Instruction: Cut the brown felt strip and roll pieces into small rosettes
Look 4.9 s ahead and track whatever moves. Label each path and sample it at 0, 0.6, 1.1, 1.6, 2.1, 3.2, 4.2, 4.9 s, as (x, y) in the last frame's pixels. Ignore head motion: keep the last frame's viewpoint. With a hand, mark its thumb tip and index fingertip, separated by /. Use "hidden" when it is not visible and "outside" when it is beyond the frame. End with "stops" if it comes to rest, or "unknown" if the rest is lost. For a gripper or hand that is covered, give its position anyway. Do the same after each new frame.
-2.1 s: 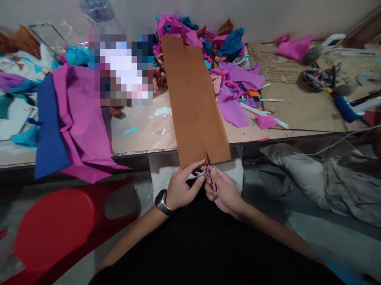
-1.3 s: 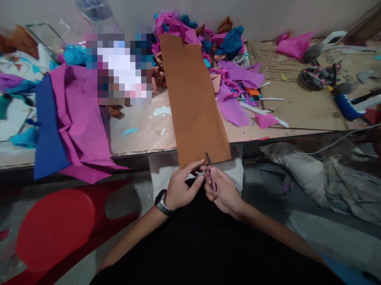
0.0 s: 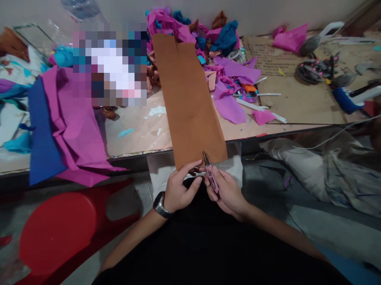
left hand: (200, 180)/(201, 162) (192, 177)/(182, 154) (193, 176)/(193, 162) (193, 178)/(194, 164) (193, 178)/(195, 165) (195, 180)/(196, 165) stops
right hand: (213, 166)/(202, 171) (212, 164)/(206, 173) (212, 162)/(207, 172) (213, 161)/(207, 171) (213, 161)/(207, 171) (212, 162)/(209, 174) stops

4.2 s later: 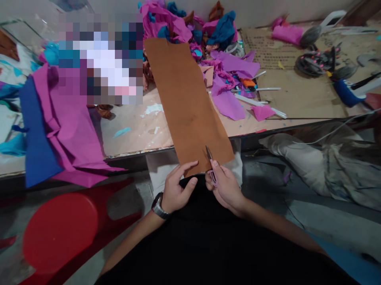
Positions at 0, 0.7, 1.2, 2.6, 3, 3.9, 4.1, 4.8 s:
pink-handled thread snips: (211, 165) (212, 165) (211, 165) (211, 165) (212, 165) (214, 166) (216, 173) (219, 173)
right hand: (212, 160)/(210, 173) (212, 160)/(210, 172) (211, 159)/(210, 172) (211, 160)/(210, 173) (212, 160)/(212, 172) (214, 162)/(211, 173) (217, 166)/(211, 173) (219, 166)/(211, 173)

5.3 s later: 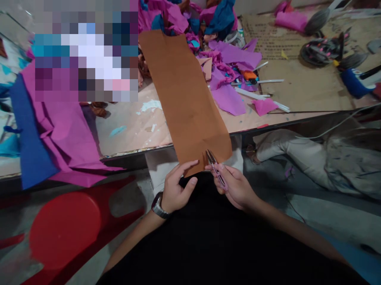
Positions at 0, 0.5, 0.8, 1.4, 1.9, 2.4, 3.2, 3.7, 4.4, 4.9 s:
pink-handled thread snips: (217, 170) (215, 167) (213, 165) (212, 163) (211, 161) (213, 164) (212, 164) stops
left hand: (195, 179)/(197, 163) (196, 179)/(197, 162) (195, 179)/(196, 163) (191, 171)/(193, 158) (193, 173)/(195, 159) (196, 175)/(197, 160) (196, 175)/(197, 160) (195, 176)/(197, 161) (192, 170)/(194, 162) (190, 170)/(192, 166)
right hand: (217, 163)/(208, 169) (216, 162)/(207, 167) (214, 160)/(205, 166) (212, 157)/(202, 164) (212, 156)/(202, 163) (213, 157)/(204, 164) (212, 157)/(205, 165) (212, 157)/(205, 165) (212, 157)/(202, 165) (211, 157)/(204, 163)

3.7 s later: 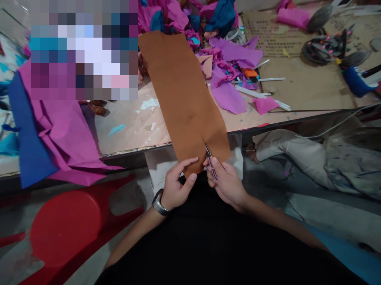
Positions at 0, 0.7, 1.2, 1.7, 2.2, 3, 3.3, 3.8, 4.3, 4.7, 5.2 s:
brown felt strip: (183, 101) (183, 100) (183, 103) (183, 103) (183, 104) (184, 106) stops
pink-handled thread snips: (211, 163) (210, 163) (209, 163) (211, 162) (208, 157) (208, 154) stops
left hand: (195, 175)/(197, 160) (191, 169)/(194, 161) (190, 169)/(191, 165) (188, 171)/(191, 165) (188, 168)/(193, 164) (191, 170)/(196, 166) (191, 170)/(196, 166) (191, 170)/(197, 166) stops
right hand: (212, 157)/(205, 165) (212, 157)/(202, 164) (211, 157)/(204, 162) (211, 156)/(206, 163) (209, 151)/(204, 157) (208, 151)/(202, 155) (209, 153)/(205, 157) stops

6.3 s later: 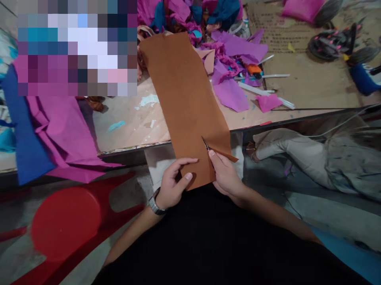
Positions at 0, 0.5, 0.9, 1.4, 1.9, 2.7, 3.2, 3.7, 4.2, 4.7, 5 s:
brown felt strip: (186, 108) (186, 109) (186, 112) (186, 113) (185, 113) (186, 113) (187, 117) (186, 118) (186, 118) (187, 121) (188, 122)
left hand: (191, 172)/(194, 162) (192, 167)/(195, 164) (193, 170)/(196, 167) (192, 171)/(195, 167) (192, 172)/(196, 168) (189, 164)/(193, 161) (192, 171)/(196, 168) (192, 172)/(196, 169) (189, 165)/(193, 160) (191, 171)/(194, 167) (191, 171)/(194, 166)

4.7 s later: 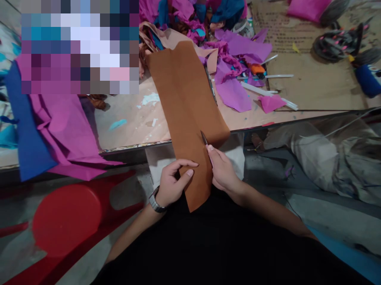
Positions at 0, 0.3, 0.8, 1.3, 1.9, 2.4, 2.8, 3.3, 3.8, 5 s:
left hand: (192, 170)/(195, 166) (193, 171)/(195, 166) (191, 165)/(193, 162) (191, 168)/(194, 164) (192, 170)/(196, 167) (194, 175)/(195, 162) (187, 174)/(187, 160) (188, 161)/(181, 142) (189, 163)/(190, 151) (193, 170)/(197, 160)

